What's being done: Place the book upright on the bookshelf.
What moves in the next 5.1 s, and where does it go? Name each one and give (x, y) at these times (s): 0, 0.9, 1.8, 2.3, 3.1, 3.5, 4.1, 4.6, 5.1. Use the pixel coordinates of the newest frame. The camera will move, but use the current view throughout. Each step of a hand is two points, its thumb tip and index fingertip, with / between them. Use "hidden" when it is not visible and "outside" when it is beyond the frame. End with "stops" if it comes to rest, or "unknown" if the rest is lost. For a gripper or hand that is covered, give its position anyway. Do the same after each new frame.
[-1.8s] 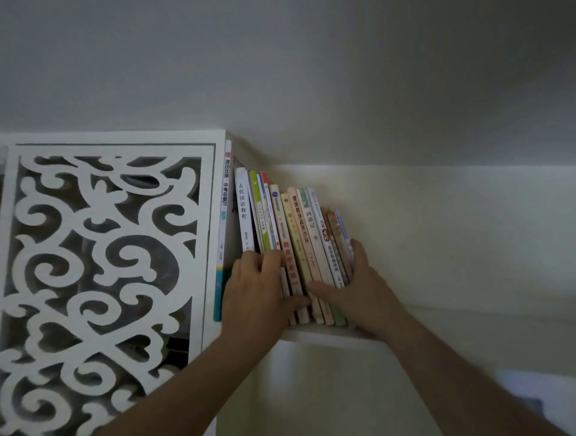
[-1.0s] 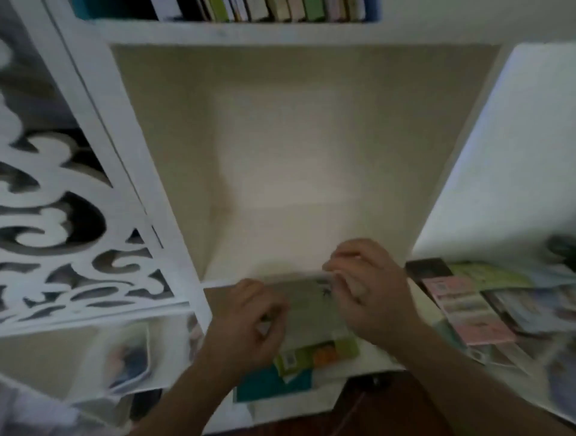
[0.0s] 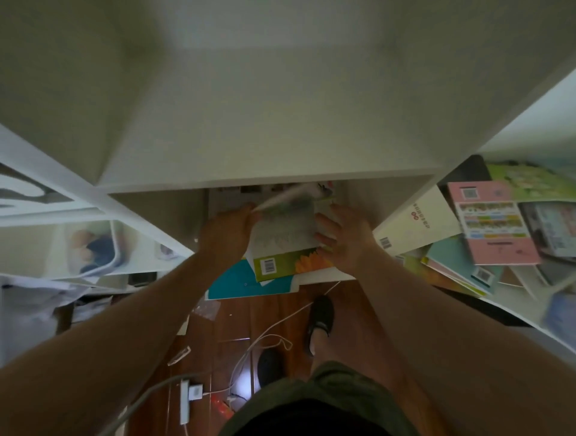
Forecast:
magazine with blue bird cover: (284, 220) (284, 258) (276, 301) hidden hidden hidden hidden hidden hidden
left hand: (255, 210)/(255, 213) (238, 285)/(250, 271) (213, 263)/(232, 243) unknown
right hand: (334, 206)/(325, 207) (290, 280)/(293, 268) (285, 265)/(299, 217) (311, 319)/(295, 244) unknown

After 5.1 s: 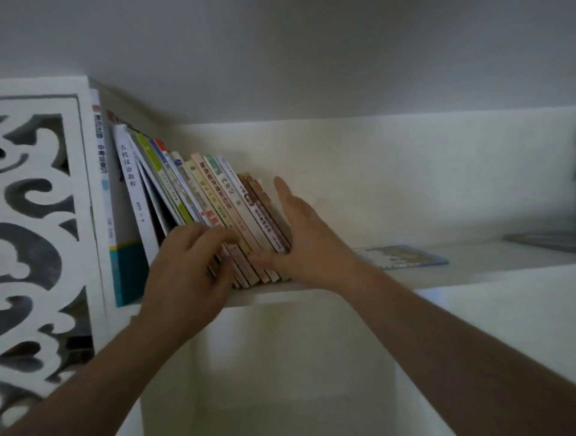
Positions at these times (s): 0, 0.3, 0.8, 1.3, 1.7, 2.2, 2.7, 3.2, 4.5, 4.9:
thin blue book: (398, 258) (367, 261) (391, 247) (276, 215) (266, 210) (273, 220) (247, 213) (246, 211) (255, 223) (259, 224)
thin white book with red-marked spine: (270, 209) (280, 200) (280, 200) (280, 200) (277, 206) (277, 219) (243, 213) (231, 206) (231, 218) (230, 220)
row of assorted paperbacks: (218, 214) (219, 219) (219, 219) (216, 217) (207, 205) (211, 217) (188, 216) (184, 226) (192, 223) (192, 222)
left hand: (224, 262)/(232, 241) (332, 250)/(343, 230) (331, 249)/(327, 255) (289, 247)/(293, 221) (286, 245)/(263, 203) (264, 268)/(255, 247) (180, 284)/(153, 212) (207, 132)/(199, 89) (169, 150)/(173, 136) (164, 164)/(173, 148)
right hand: (250, 258)/(278, 178) (375, 278)/(374, 260) (430, 248)/(442, 252) (284, 243)/(278, 225) (285, 284)/(264, 218) (274, 283)/(270, 242) (218, 283)/(213, 255) (207, 228)/(218, 169) (222, 247)/(237, 193) (224, 247)/(237, 196)

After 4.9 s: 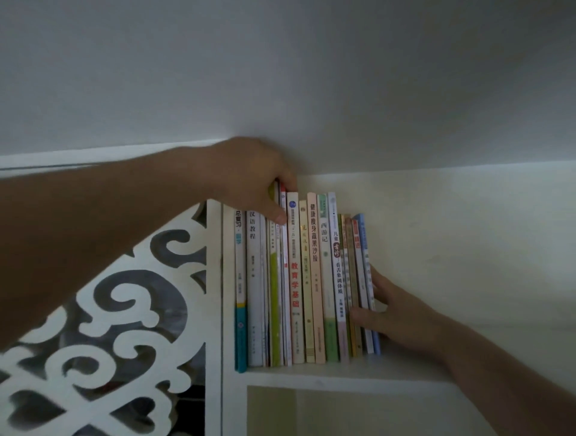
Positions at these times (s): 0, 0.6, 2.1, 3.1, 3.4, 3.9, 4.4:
thin blue book: (369, 283) (365, 283) (384, 275) (424, 326) (440, 348) (402, 345) (395, 275)
thin white book with red-marked spine: (363, 283) (361, 284) (370, 284) (417, 310) (550, 265) (401, 330) (417, 259)
left hand: (291, 218)/(295, 201) (290, 216)/(305, 176) (375, 219)/(387, 200) (364, 240)/(341, 235) (358, 258)/(339, 242) (364, 219)/(348, 224) (346, 185)/(361, 192)
right hand: (343, 310)/(350, 252) (355, 287)/(363, 250) (365, 288)/(364, 253) (450, 329)/(458, 328) (548, 275)/outside (419, 348)/(398, 310) (391, 261)/(402, 263)

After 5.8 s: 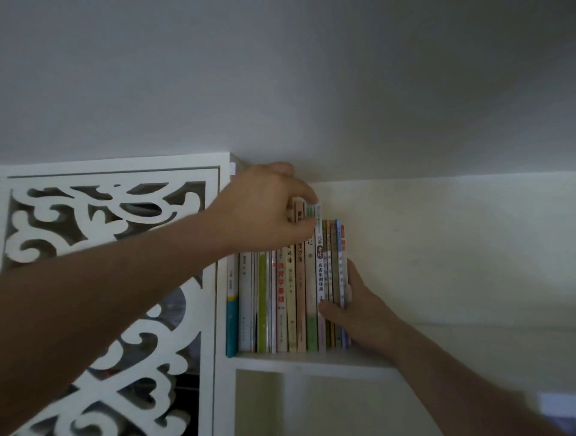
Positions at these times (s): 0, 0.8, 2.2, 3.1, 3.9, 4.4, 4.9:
thin blue book: (340, 279) (406, 251) (309, 273) (297, 270) (552, 395) stops
pale yellow textbook: (292, 274) (357, 283) (322, 283) stops
left hand: (314, 214)/(316, 196) (319, 156)/(320, 119) (270, 233)/(266, 205) (271, 224)/(263, 197) (276, 378)/(271, 328) outside outside
right hand: (320, 302)/(332, 257) (371, 277)/(381, 254) (297, 313)/(317, 263) (298, 318)/(323, 256) (321, 383)/(347, 331) outside outside

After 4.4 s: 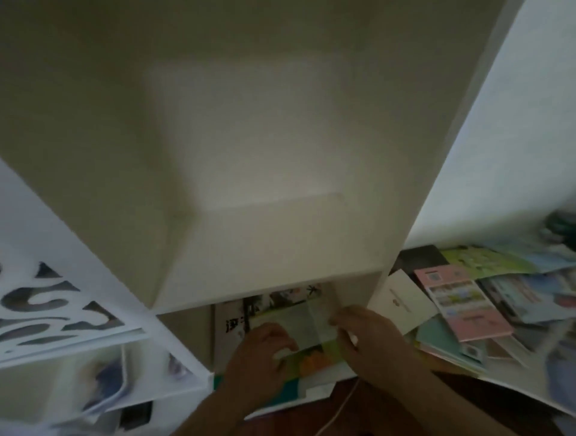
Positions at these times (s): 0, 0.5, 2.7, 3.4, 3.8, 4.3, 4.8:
green textbook with orange flower: (301, 342) (300, 330) (260, 98) hidden hidden hidden outside
left hand: (289, 358)/(297, 350) (301, 373)/(312, 335) unknown
right hand: (338, 328)/(325, 321) (337, 361)/(324, 324) (317, 238)/(340, 57) outside outside outside outside

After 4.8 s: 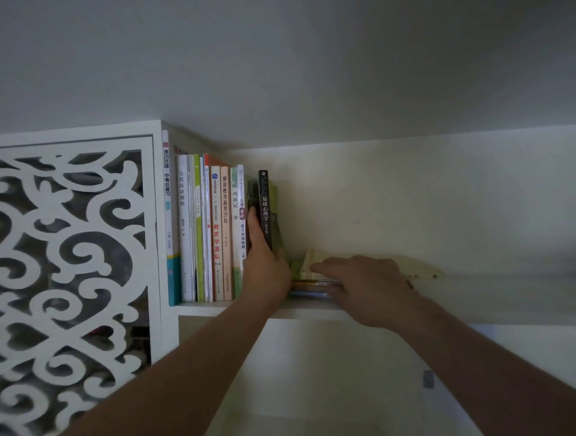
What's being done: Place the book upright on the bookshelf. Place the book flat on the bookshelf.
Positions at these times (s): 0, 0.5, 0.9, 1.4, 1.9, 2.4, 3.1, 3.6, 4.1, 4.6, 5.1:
pale yellow textbook: (364, 265) (341, 267) (316, 280) hidden hidden hidden hidden hidden hidden hidden hidden
green textbook with orange flower: (267, 225) (259, 229) (249, 269) hidden hidden hidden hidden hidden hidden hidden hidden
left hand: (280, 250)/(250, 202) (249, 286)/(256, 254) (239, 395)/(253, 386) outside outside outside outside outside outside outside outside
right hand: (323, 281)/(311, 261) (287, 282)/(267, 265) (312, 362)/(308, 326) outside outside outside outside outside outside outside outside

